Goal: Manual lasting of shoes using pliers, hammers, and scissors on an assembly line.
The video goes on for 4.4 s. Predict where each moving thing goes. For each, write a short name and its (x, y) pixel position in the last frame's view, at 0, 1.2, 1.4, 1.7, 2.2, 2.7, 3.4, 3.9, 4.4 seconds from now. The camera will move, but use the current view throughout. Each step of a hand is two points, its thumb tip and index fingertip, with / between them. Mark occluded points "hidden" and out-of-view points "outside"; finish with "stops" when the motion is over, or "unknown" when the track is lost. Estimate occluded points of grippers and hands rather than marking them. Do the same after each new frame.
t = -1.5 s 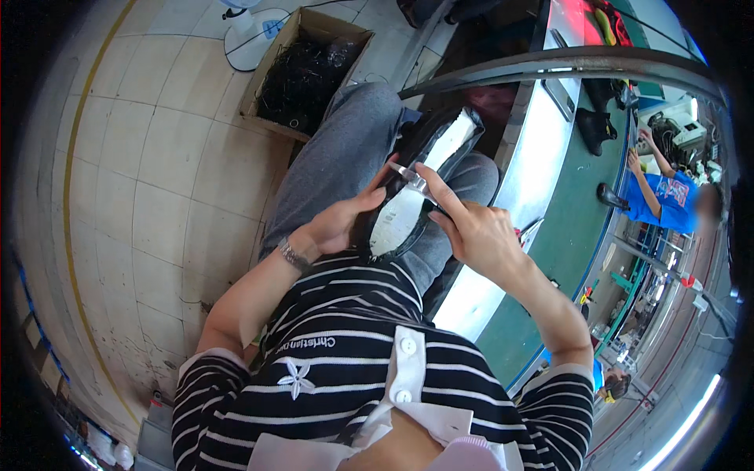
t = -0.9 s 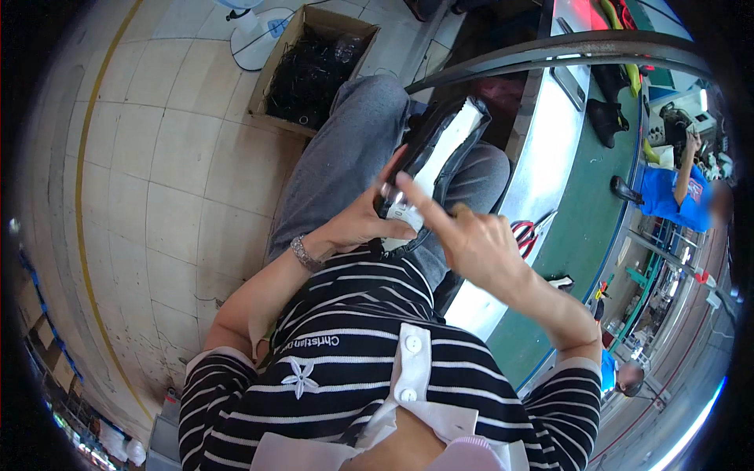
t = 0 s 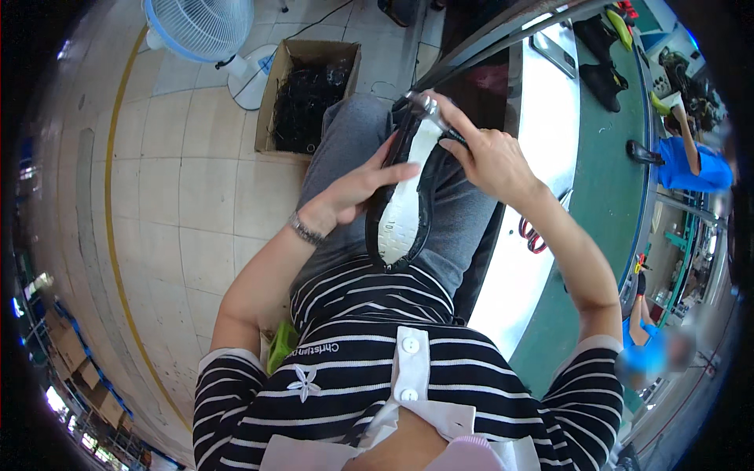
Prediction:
black ankle boot with white insole: (408, 188) (426, 157) (478, 173) (577, 223) (594, 235) stops
black ankle boot with white insole: (603, 85) (603, 85) (603, 85) (603, 85) (603, 85) (602, 102) (558, 209) (353, 172) (407, 184)
green-handled lasting pliers: (448, 127) (540, 183) (540, 183) (540, 183) (540, 183) (540, 183) (540, 183) (533, 172) (512, 179)
left hand: (420, 178)/(404, 136) (439, 233)/(439, 164) (505, 237)/(500, 150) (448, 144)/(434, 81) (360, 136)/(344, 101) (369, 133)/(351, 99) (500, 259)/(539, 167) (335, 181)/(337, 167) (422, 155)/(403, 139)
right hand: (445, 139)/(431, 93) (442, 259)/(477, 182) (501, 246)/(527, 205) (588, 235)/(594, 241) (593, 111)/(598, 109) (606, 101)/(608, 104) (624, 170)/(608, 171) (524, 181)/(539, 169) (504, 191)/(500, 160)

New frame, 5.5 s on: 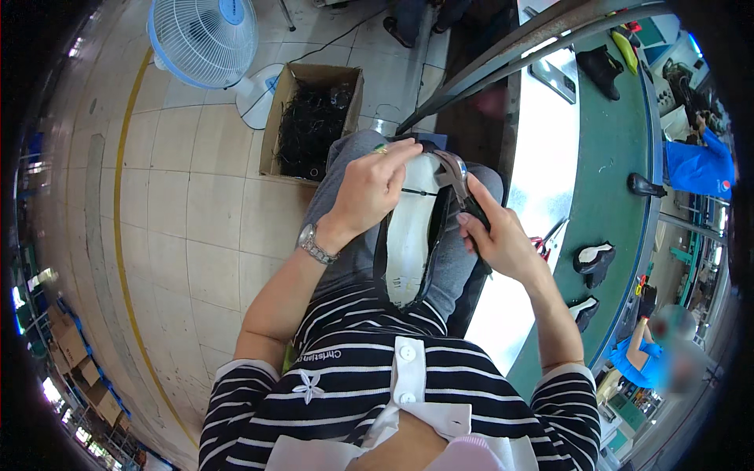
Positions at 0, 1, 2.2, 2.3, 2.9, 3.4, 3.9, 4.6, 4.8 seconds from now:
black ankle boot with white insole: (411, 226) (407, 228) (406, 230) (405, 230) (407, 228) (411, 225) (411, 225) (472, 164) (479, 174)
green-handled lasting pliers: (468, 204) (447, 179) (524, 206) (524, 206) (524, 206) (524, 206) (527, 199) (541, 219) (529, 212)
red-handled scissors: (545, 244) (545, 244) (534, 270) (533, 273) (451, 291) (532, 268) (544, 272) stops
left hand: (403, 164)/(417, 149) (396, 172)/(410, 159) (400, 161)/(418, 143) (402, 166)/(404, 146) (416, 188)/(404, 185) (389, 176)/(386, 181) (356, 149)/(330, 104) (504, 130)/(486, 124) (496, 185)/(488, 134)
right hand: (464, 219)/(465, 176) (460, 201)/(453, 146) (519, 275)/(523, 276) (521, 284)/(517, 275) (443, 272)/(422, 300) (513, 267)/(527, 267) (517, 193)/(542, 195) (532, 226)/(537, 199) (522, 217)/(520, 181)

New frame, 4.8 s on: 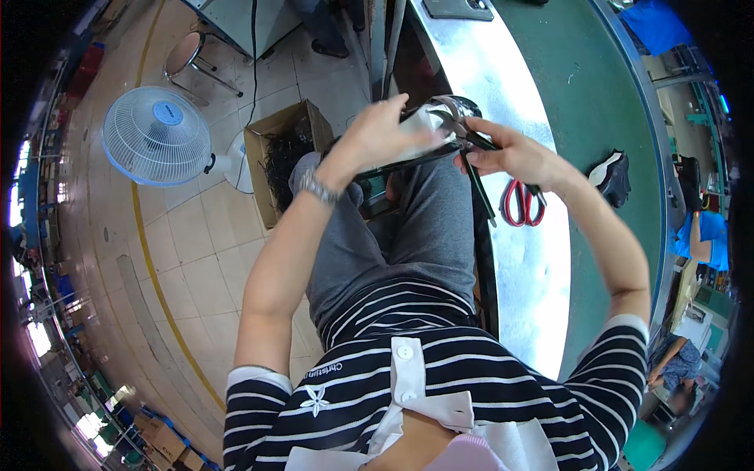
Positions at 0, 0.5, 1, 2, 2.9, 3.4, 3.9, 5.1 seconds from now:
black ankle boot with white insole: (415, 135) (408, 157) (399, 150) (405, 145) (404, 145) (395, 148) (396, 139) (387, 179)
green-handled lasting pliers: (474, 144) (467, 171) (479, 143) (478, 123) (452, 132) (438, 119) (409, 136) (436, 142)
left hand: (431, 136)/(404, 95) (427, 185)/(424, 129) (427, 174)/(421, 130) (432, 169)/(425, 126) (432, 168)/(421, 132) (395, 164)/(391, 125) (397, 166)/(393, 136) (379, 206)/(314, 144)
right hand: (473, 152)/(459, 118) (467, 190)/(466, 146) (477, 154)/(468, 116) (472, 134)/(476, 95) (460, 152)/(455, 107) (449, 144)/(448, 88) (431, 153)/(415, 99) (450, 157)/(446, 122)

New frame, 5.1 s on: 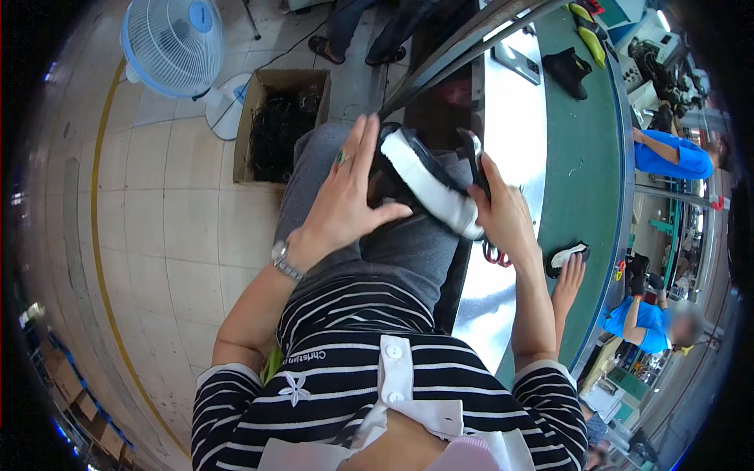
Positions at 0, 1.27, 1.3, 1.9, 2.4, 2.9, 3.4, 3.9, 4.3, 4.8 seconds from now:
black ankle boot with white insole: (424, 185) (351, 208) (352, 209) (327, 217) (327, 218) (316, 218) (328, 215) (320, 221) (337, 217) (361, 211)
green-handled lasting pliers: (477, 171) (403, 246) (405, 245) (396, 159) (397, 184) (405, 217) (400, 250) (374, 226) (373, 218) (356, 287)
left hand: (403, 206)/(375, 119) (374, 186)/(380, 168) (376, 186)/(381, 167) (380, 193)/(379, 163) (377, 212)/(369, 167) (371, 231)/(372, 176) (358, 217)/(370, 186) (369, 239)/(359, 180) (355, 235)/(365, 204) (371, 292)/(368, 241)
right hand: (475, 188)/(483, 157) (414, 270)/(391, 221) (415, 270)/(392, 220) (410, 169)/(399, 118) (409, 206)/(378, 158) (424, 240)/(390, 192) (432, 257)/(376, 245) (398, 251)/(357, 212) (389, 241)/(363, 193) (393, 291)/(326, 285)

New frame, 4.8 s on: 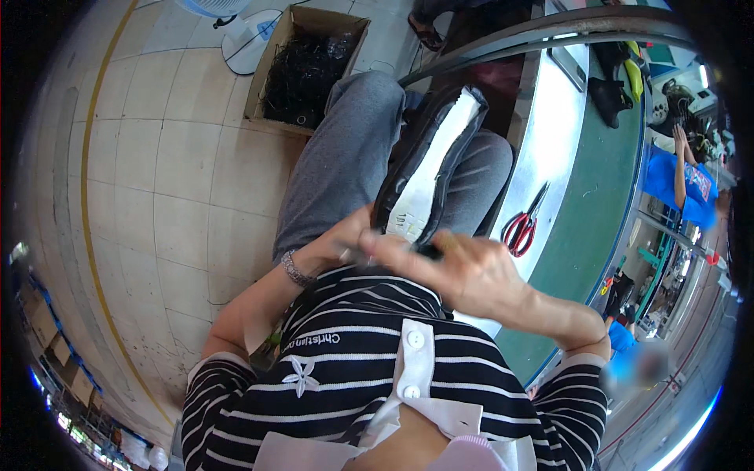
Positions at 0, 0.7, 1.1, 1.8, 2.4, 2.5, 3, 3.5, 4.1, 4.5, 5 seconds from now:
black ankle boot with white insole: (430, 167) (422, 169) (421, 175) (445, 159) (571, 251) (572, 263) stops
black ankle boot with white insole: (609, 100) (609, 100) (609, 100) (609, 100) (609, 100) (609, 100) (606, 115) (609, 157) (540, 214) (391, 138) (416, 177)
green-handled lasting pliers: (398, 251) (420, 200) (529, 174) (529, 188) (529, 188) (529, 188) (529, 188) (529, 188) (529, 188) (530, 175) (535, 181)
left hand: (390, 257)/(394, 203) (410, 254)/(413, 224) (450, 192)/(426, 136) (444, 242)/(456, 140) (410, 114)/(383, 51) (379, 127)/(365, 79) (380, 122)/(373, 81) (432, 116)/(419, 62) (485, 250)/(521, 167) (379, 190)/(375, 148) (438, 145)/(427, 143)
right hand: (429, 261)/(369, 243) (432, 226)/(419, 169) (511, 184)/(544, 162) (434, 244)/(470, 181) (573, 254)/(574, 261) (577, 238)/(582, 239) (611, 92)/(613, 99) (638, 164)/(629, 172) (612, 192)/(593, 186) (514, 182)/(533, 172) (536, 183)/(527, 181)

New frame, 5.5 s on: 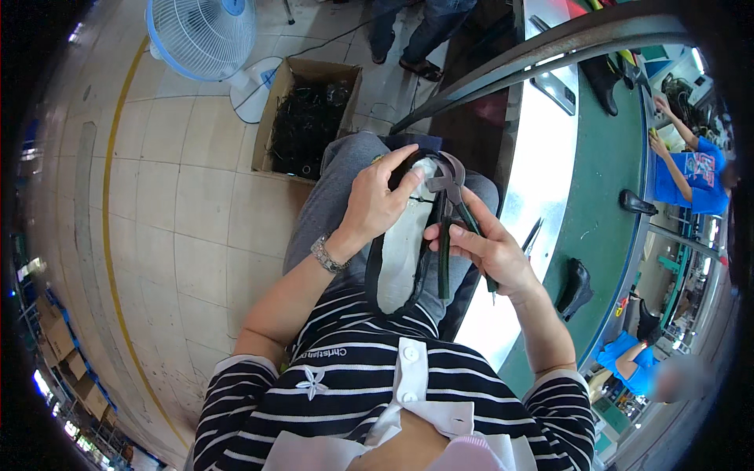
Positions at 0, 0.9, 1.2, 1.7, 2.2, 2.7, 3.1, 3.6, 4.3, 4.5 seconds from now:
black ankle boot with white insole: (403, 235) (402, 234) (403, 235) (404, 239) (408, 235) (408, 235) (409, 232) (407, 230) (423, 249) (423, 249)
green-handled lasting pliers: (455, 212) (480, 185) (476, 179) (439, 181) (531, 208) (520, 213) stops
red-handled scissors: (527, 244) (527, 244) (527, 244) (527, 244) (527, 244) (511, 281) (449, 296) (443, 285) (497, 281) (521, 267)
left hand: (420, 171)/(413, 148) (394, 180)/(413, 162) (398, 181)/(413, 163) (399, 174)/(410, 156) (390, 173)/(425, 159) (396, 173)/(408, 143) (412, 200)/(410, 188) (405, 194)/(404, 191) (387, 190)/(389, 190) (330, 131)/(331, 106)
right hand: (451, 226)/(450, 184) (473, 218)/(480, 157) (460, 206)/(478, 143) (439, 201)/(441, 149) (514, 210)/(539, 202) (501, 287)/(502, 279) (464, 335)/(433, 304) (468, 317)/(419, 293) (485, 272)/(482, 273) (511, 270)/(522, 272)

